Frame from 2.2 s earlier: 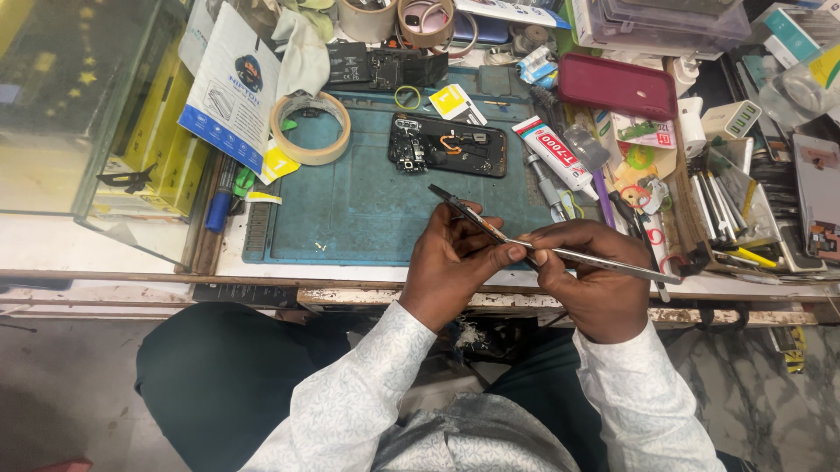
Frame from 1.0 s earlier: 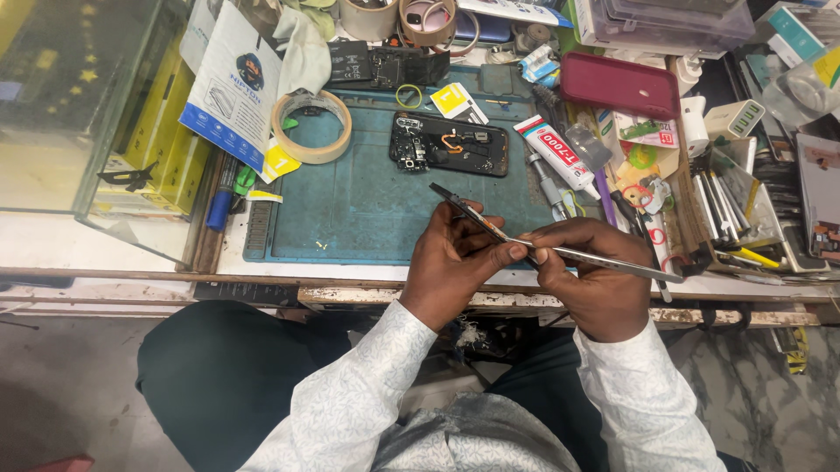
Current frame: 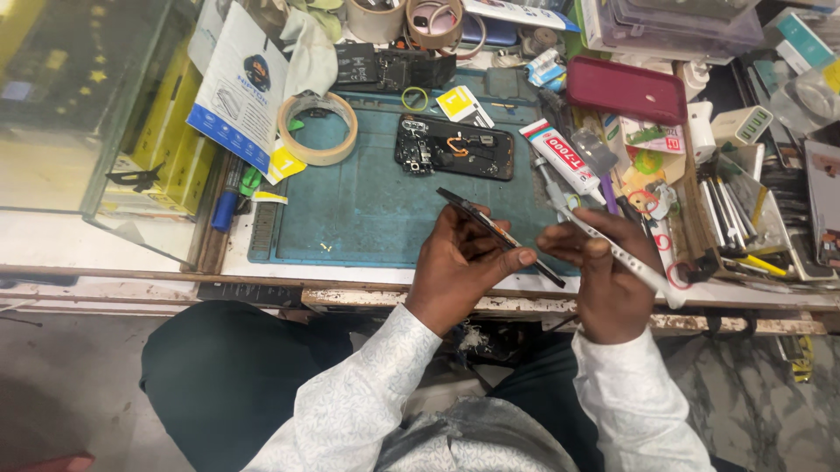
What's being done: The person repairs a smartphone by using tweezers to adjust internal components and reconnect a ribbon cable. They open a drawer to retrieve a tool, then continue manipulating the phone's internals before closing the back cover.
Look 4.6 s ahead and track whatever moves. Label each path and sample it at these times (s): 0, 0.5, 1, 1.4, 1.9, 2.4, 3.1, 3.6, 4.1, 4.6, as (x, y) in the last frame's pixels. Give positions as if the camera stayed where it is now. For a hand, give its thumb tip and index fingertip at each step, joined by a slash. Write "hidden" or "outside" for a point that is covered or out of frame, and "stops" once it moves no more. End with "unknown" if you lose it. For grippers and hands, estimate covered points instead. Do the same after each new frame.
black Vivo smartphone: (500, 236) (496, 228) (461, 257) (453, 257) (452, 254) (452, 256) stops
silver metal tweezers: (622, 256) (579, 270) (531, 256) (518, 256) (508, 262) (567, 282) (571, 283) (569, 279) stops
left hand: (523, 256)/(486, 214) (484, 256)/(474, 227) (391, 248)/(387, 207) (395, 255)/(387, 209) (393, 250)/(384, 208) (387, 246)/(382, 211) (400, 263)/(387, 218) (423, 293)/(395, 208) stops
right hand: (591, 247)/(580, 217) (537, 241)/(542, 210) (493, 246)/(484, 224) (481, 245)/(488, 222) (480, 261)/(485, 228) (543, 264)/(543, 241) (551, 267)/(550, 252) (548, 264)/(549, 250) stops

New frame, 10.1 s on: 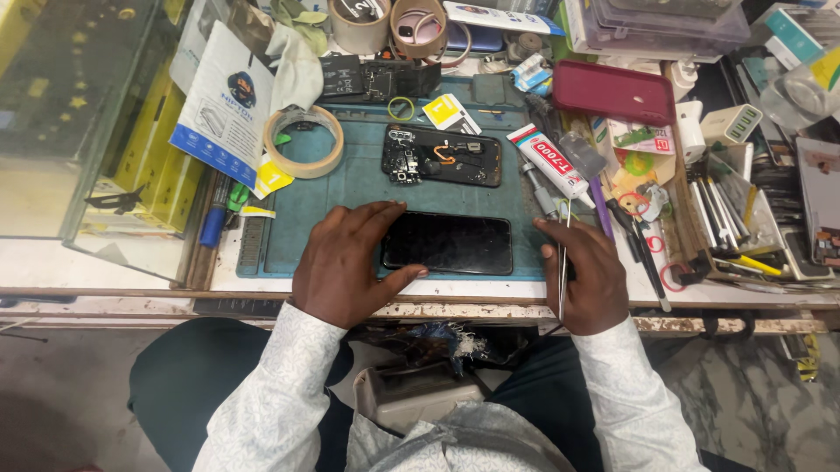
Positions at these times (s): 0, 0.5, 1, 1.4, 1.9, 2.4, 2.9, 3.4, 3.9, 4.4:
silver metal tweezers: (563, 260) (536, 236) (415, 246) stops
left hand: (420, 273)/(398, 205) (422, 279)/(400, 209) (419, 278)/(397, 213) (436, 278)/(410, 211) (422, 292)/(393, 223) (409, 315)/(371, 251) outside unknown
right hand: (547, 246)/(542, 222) (556, 242)/(517, 212) (546, 261)/(529, 221) (512, 284)/(514, 248) (489, 289)/(503, 235) (475, 303)/(478, 252) outside outside outside outside

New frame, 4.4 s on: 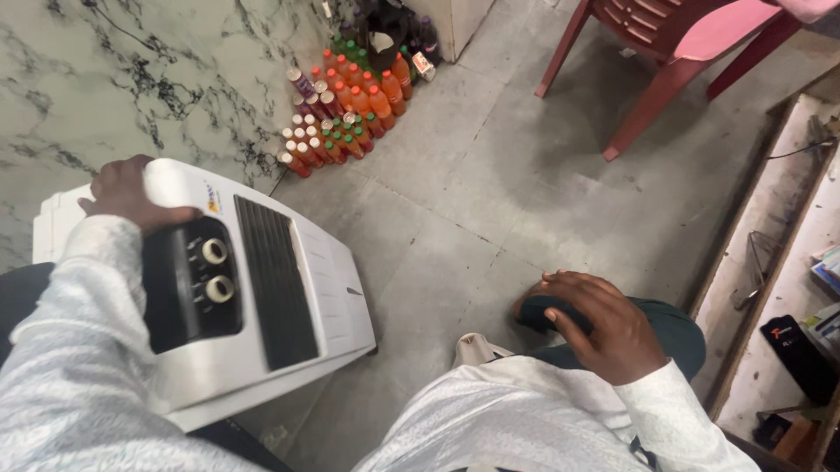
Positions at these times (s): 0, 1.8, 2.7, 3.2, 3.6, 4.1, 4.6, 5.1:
left hand: (196, 214)/(148, 155) (511, 198)/(507, 165) outside outside outside outside outside outside
right hand: (548, 314)/(542, 287) (703, 369)/(712, 342) outside outside outside outside outside outside

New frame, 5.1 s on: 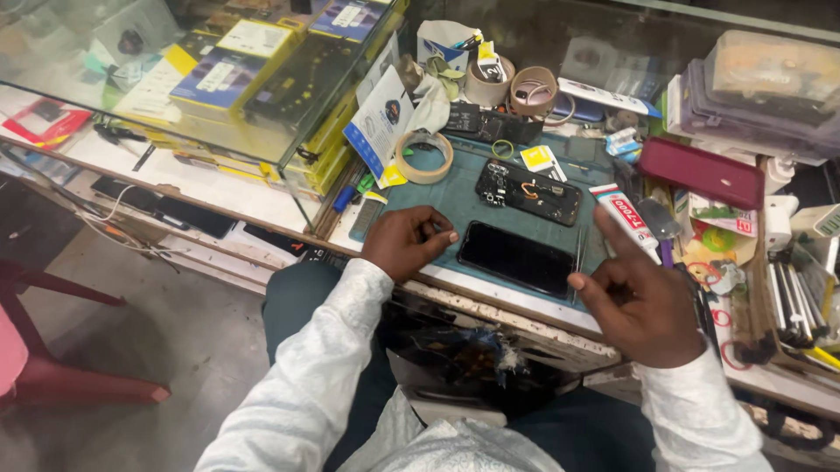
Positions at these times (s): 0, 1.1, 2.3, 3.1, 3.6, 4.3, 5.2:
left hand: (453, 240)/(445, 232) (478, 236)/(468, 235) (520, 298)/(555, 218) (530, 296)/(560, 222) (537, 299)/(564, 222) (555, 282)/(548, 262) (548, 279)/(552, 270)
right hand: (580, 284)/(607, 212) (573, 277)/(569, 248) (643, 281)/(644, 269) (643, 256)/(644, 252) (657, 246)/(671, 245) (577, 283)/(569, 275) (569, 280)/(570, 261)

